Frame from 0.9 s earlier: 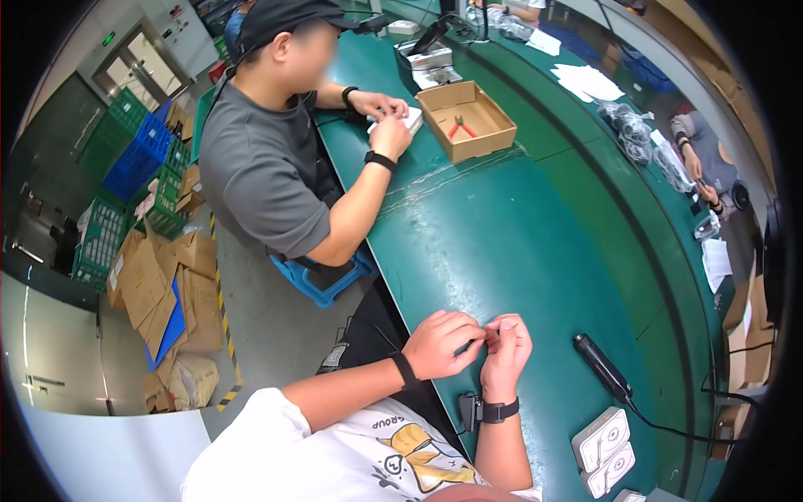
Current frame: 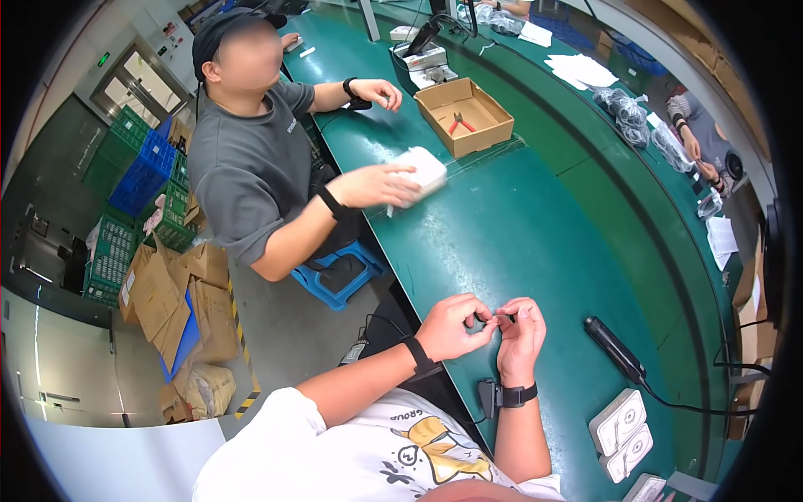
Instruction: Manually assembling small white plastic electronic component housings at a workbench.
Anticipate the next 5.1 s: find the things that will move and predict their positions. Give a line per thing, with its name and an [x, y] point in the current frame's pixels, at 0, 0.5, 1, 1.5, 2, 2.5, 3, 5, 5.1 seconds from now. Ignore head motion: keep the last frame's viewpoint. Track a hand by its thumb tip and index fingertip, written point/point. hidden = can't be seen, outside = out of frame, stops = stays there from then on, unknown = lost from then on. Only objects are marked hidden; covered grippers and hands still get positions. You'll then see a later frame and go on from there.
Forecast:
white square plastic housing with strap: [419, 172] [419, 172] [419, 172] [419, 172] [419, 172] [419, 172] [419, 172] [482, 339] [482, 338]
left hand: [490, 326]/[486, 320] [358, 303]/[358, 306] [496, 322]/[502, 306] [491, 322]/[494, 316] [483, 312]/[479, 309] [490, 314]/[491, 302] [489, 320]/[493, 305] [487, 323]/[486, 295] [486, 321]/[483, 289]
right hand: [522, 308]/[507, 315] [523, 309]/[512, 318] [519, 312]/[511, 307] [508, 316]/[503, 311] [501, 314]/[495, 314] [502, 316]/[500, 311] [491, 320]/[493, 315] [501, 342]/[507, 333] [501, 340]/[507, 333]

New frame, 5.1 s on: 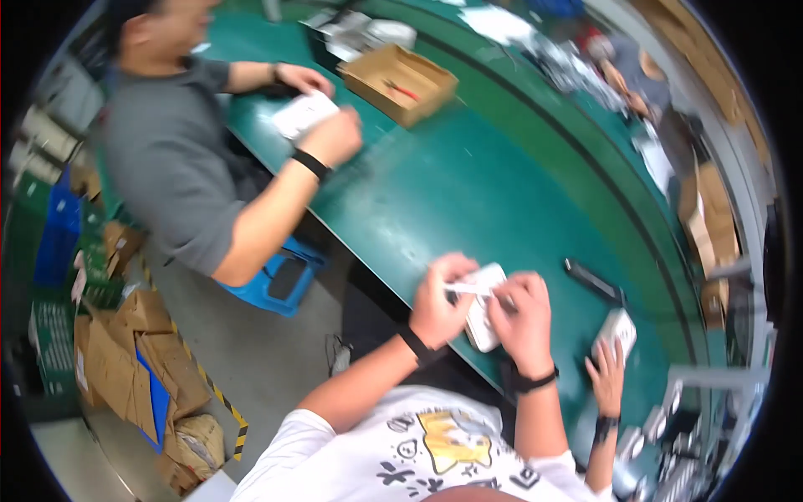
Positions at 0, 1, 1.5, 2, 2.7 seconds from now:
left hand: [471, 287]/[461, 258] [474, 289]/[473, 262] [474, 288]/[474, 262] [474, 286]/[474, 261] [478, 292]/[481, 283]

